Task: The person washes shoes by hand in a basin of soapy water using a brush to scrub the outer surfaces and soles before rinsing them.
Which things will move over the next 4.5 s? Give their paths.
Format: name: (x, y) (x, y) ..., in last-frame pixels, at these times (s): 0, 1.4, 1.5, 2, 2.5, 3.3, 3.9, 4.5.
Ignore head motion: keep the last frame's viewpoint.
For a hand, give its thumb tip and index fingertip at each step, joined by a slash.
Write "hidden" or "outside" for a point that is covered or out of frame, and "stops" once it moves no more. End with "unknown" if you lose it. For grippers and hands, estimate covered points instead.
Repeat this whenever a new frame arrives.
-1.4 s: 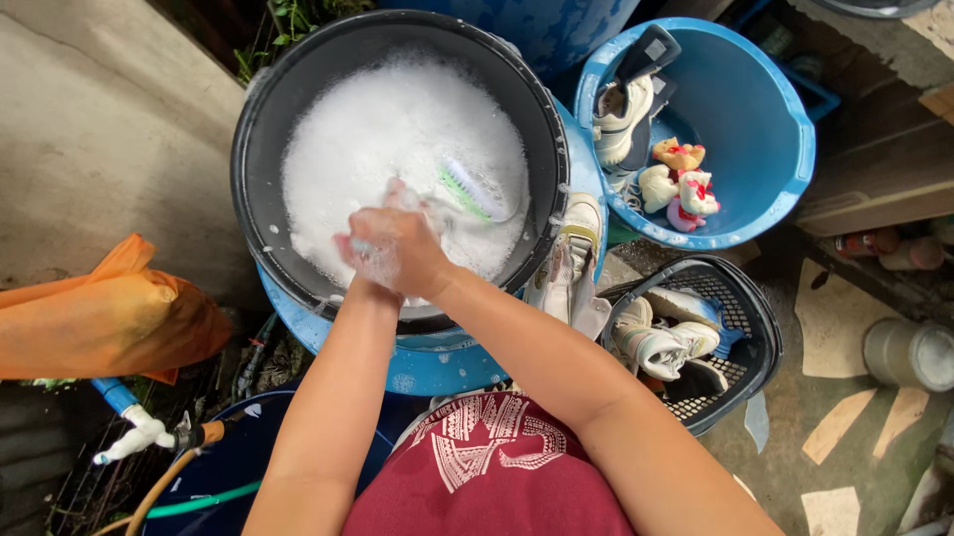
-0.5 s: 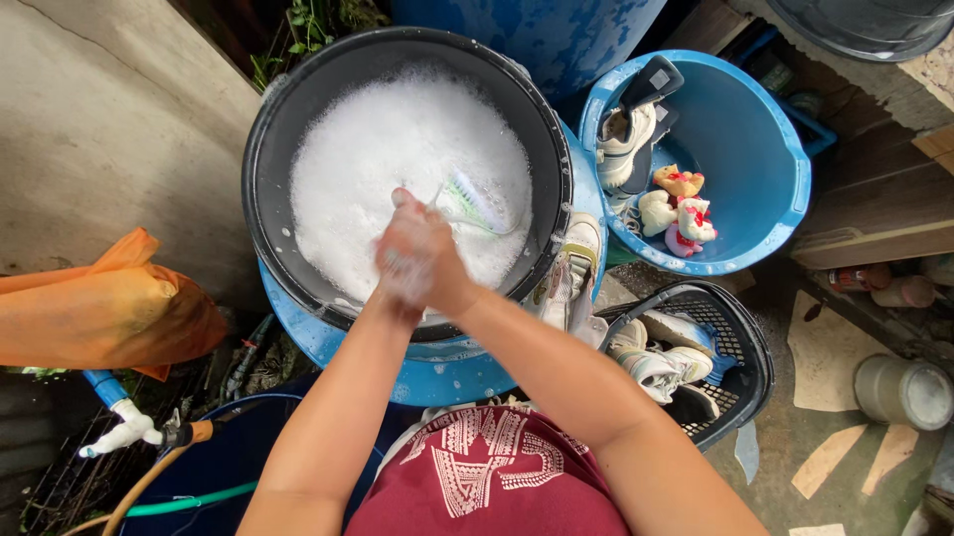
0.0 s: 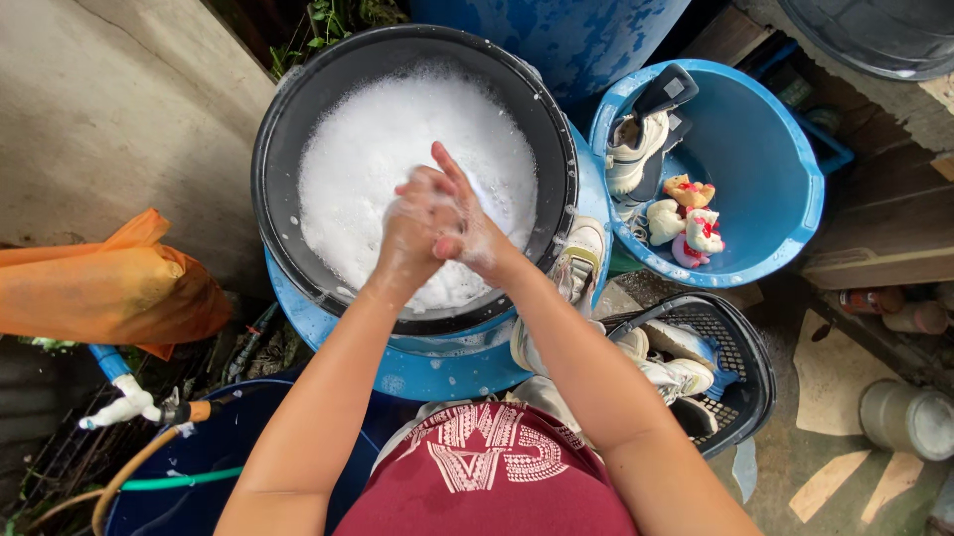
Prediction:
white shoelaces: hidden hidden (439, 247) hidden hidden hidden (426, 217) (423, 235)
left hand: (446, 207)/(441, 188) (406, 216)/(428, 216) (402, 220)/(423, 218) (412, 238)/(409, 231) (405, 211)/(424, 210) (400, 213)/(427, 211) (395, 219)/(411, 222) (367, 269)/(361, 251)
right hand: (442, 253)/(441, 156) (418, 239)/(421, 235) (426, 212)/(441, 213) (422, 298)/(419, 287) (400, 247)/(409, 214) (409, 225)/(430, 227) (402, 282)/(405, 261) (449, 190)/(457, 199)

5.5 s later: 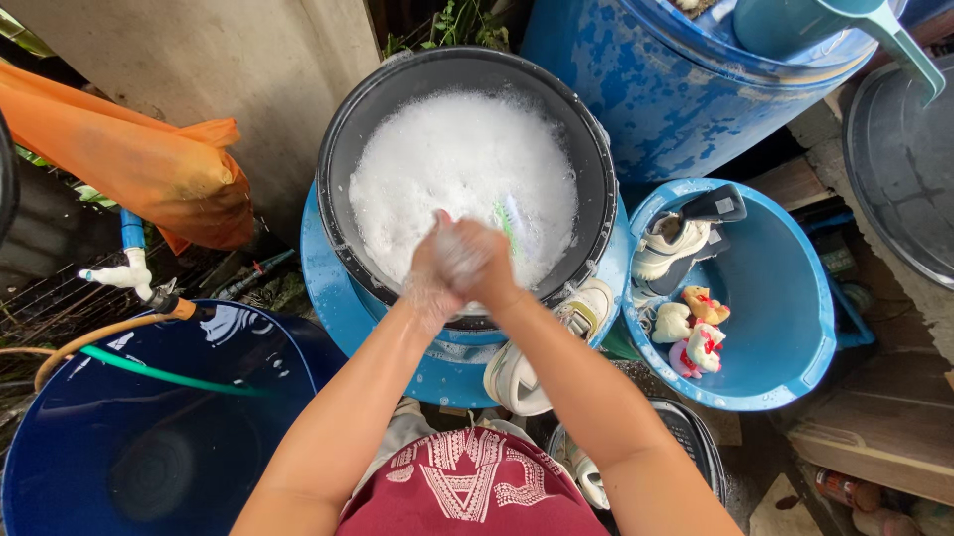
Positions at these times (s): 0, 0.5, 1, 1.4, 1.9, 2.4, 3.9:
white shoelaces: hidden hidden (479, 258) (414, 280) (371, 274) hidden (365, 273)
green scrub brush: (507, 223) (507, 223) (508, 230) (509, 234) (510, 239) (359, 263) (424, 247)
left hand: (437, 214)/(460, 231) (458, 213)/(465, 232) (461, 231)/(471, 228) (431, 287)/(435, 258) (357, 280)/(353, 264) (351, 285)/(350, 264) (348, 292)/(340, 286)
right hand: (440, 236)/(447, 235) (444, 251)/(453, 249) (497, 204)/(493, 215) (482, 248)/(489, 226) (510, 232)/(526, 206) (372, 271)/(378, 242) (401, 252)/(418, 251)

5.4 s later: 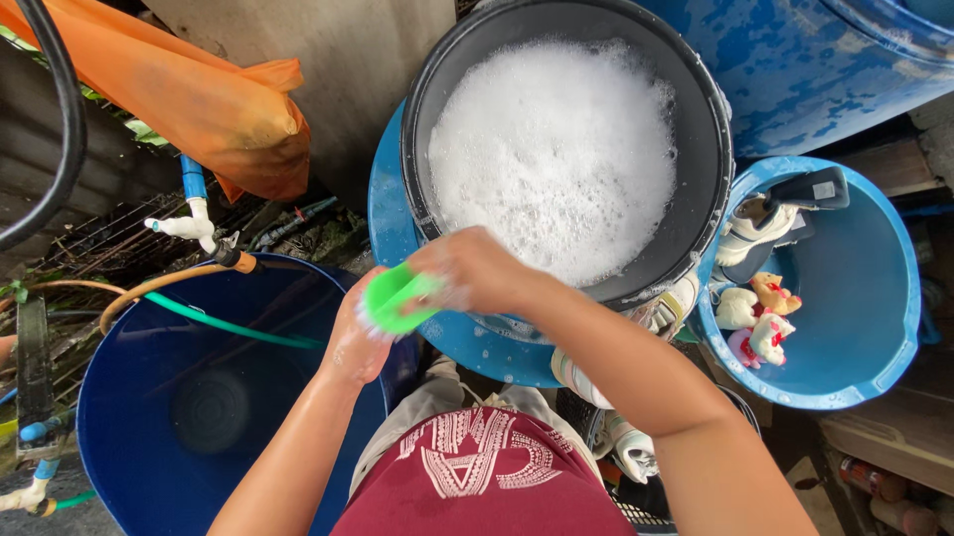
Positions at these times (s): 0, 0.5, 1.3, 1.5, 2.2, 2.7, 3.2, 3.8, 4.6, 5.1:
white shoelaces: hidden (435, 276) (423, 293) (412, 299) (473, 245) (469, 283) (457, 288) hidden hidden (450, 280)
green scrub brush: (400, 298) (486, 224) (506, 257) (433, 258) (481, 236) (560, 258) (533, 210) (408, 281) (430, 261) (497, 258)
left hand: (397, 293)/(397, 287) (395, 283)/(403, 273) (382, 310)/(375, 331) (383, 313)/(370, 337) (451, 248)/(469, 226) (433, 295)/(447, 283) (425, 293)/(410, 278) (409, 289)/(413, 268) (417, 285)/(418, 261) (442, 274)/(443, 269)
right hand: (429, 297)/(426, 270) (475, 235)/(484, 230) (483, 262)/(494, 252) (452, 253)/(465, 254) (489, 276)/(471, 253) (570, 272)/(566, 248) (538, 238)/(533, 218) (413, 311)/(423, 268) (450, 282)/(468, 266) (489, 274)/(500, 264)

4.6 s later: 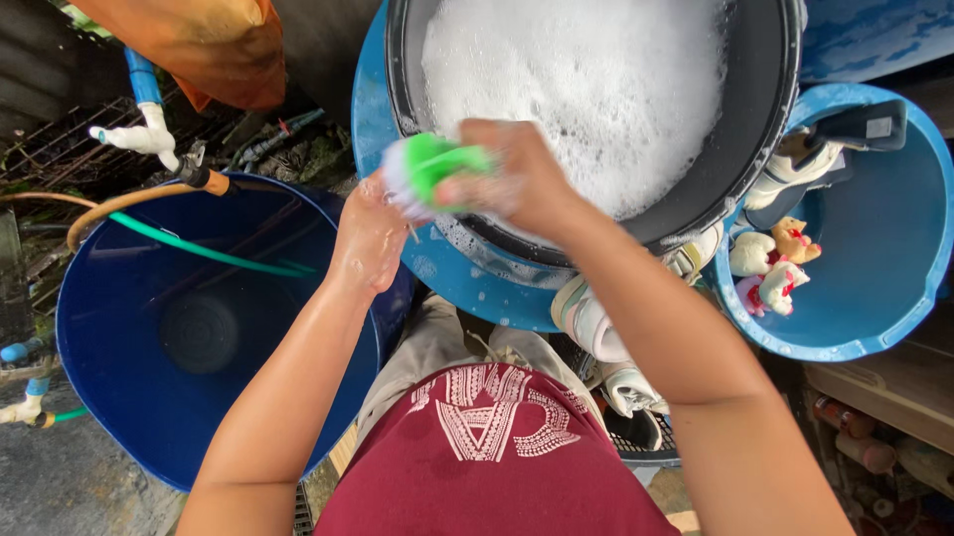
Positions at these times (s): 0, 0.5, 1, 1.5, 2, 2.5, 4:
white shoelaces: hidden (455, 197) (433, 188) (427, 194) (448, 192) (450, 194) (402, 177)
green scrub brush: (434, 171) (509, 174) (456, 148) (458, 171) (502, 179) (493, 171) (505, 162)
left hand: (418, 199)/(420, 172) (446, 189)/(447, 184) (416, 196)/(417, 175) (422, 201)/(424, 184) (431, 200)/(434, 192) (430, 201)/(433, 192) (347, 183)/(342, 179)
right hand: (455, 196)/(476, 181) (499, 191)/(512, 182) (458, 172)/(469, 165) (464, 166)/(469, 165) (491, 174)/(503, 175) (486, 167)/(501, 171) (489, 171)/(502, 153)

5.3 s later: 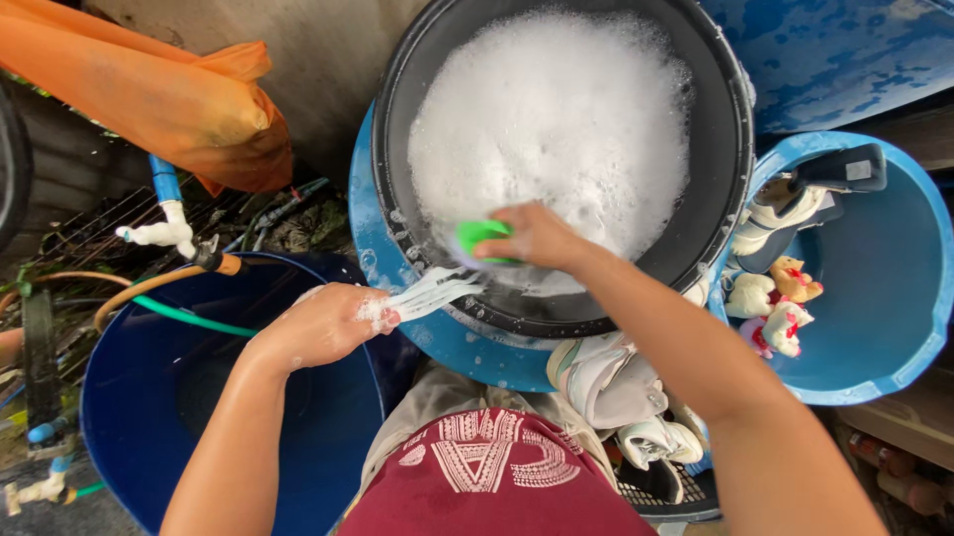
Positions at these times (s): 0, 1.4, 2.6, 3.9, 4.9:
white shoelaces: (423, 295) (394, 270) (599, 213) (741, 323) (723, 283)
green scrub brush: (483, 241) (432, 256) hidden (588, 199) (588, 199)
white high-top sneaker with gold logo: (613, 372) (613, 372) (613, 372) (613, 372) (746, 376)
left hand: (394, 317)/(382, 325) (385, 272)/(394, 252) (625, 178)/(634, 177) (777, 330)/(743, 306) (654, 351)/(668, 305)
right hand: (472, 266)/(478, 242) (441, 268)/(443, 255) (612, 269)/(662, 217) (748, 343)/(738, 342) (678, 354)/(728, 304)

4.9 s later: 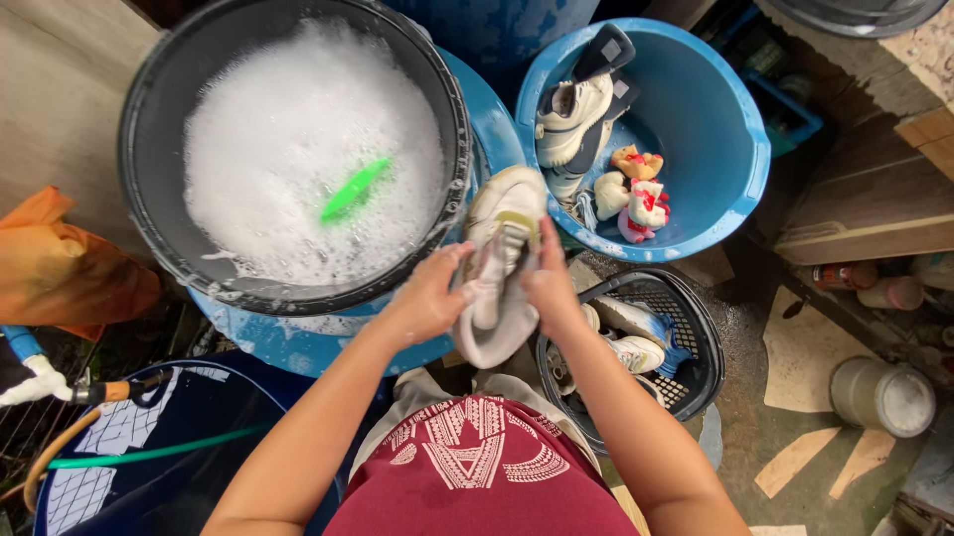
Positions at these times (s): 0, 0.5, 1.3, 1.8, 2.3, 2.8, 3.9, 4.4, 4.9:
green scrub brush: (355, 189) (355, 189) (355, 189) (355, 189) (355, 189) (379, 204) (280, 173) (186, 167) (197, 157)
white high-top sneaker with gold logo: (499, 265) (309, 198) (223, 200) (279, 149) (275, 197) (281, 203) (241, 214) (263, 184) (231, 167)
left hand: (474, 287)/(470, 242) (272, 208)/(321, 191) (201, 217)/(223, 180) (244, 200)/(255, 186) (308, 197)/(311, 181) (293, 230)/(292, 204) (219, 222)/(229, 215) (229, 200)/(240, 193) (209, 159)/(212, 155)
right hand: (522, 280)/(544, 215) (346, 202)/(348, 124) (266, 133)/(264, 109) (253, 134)/(260, 125) (336, 258)/(315, 225) (401, 206)/(391, 193) (281, 203)/(298, 153) (195, 192)/(214, 141) (201, 171)/(223, 135)

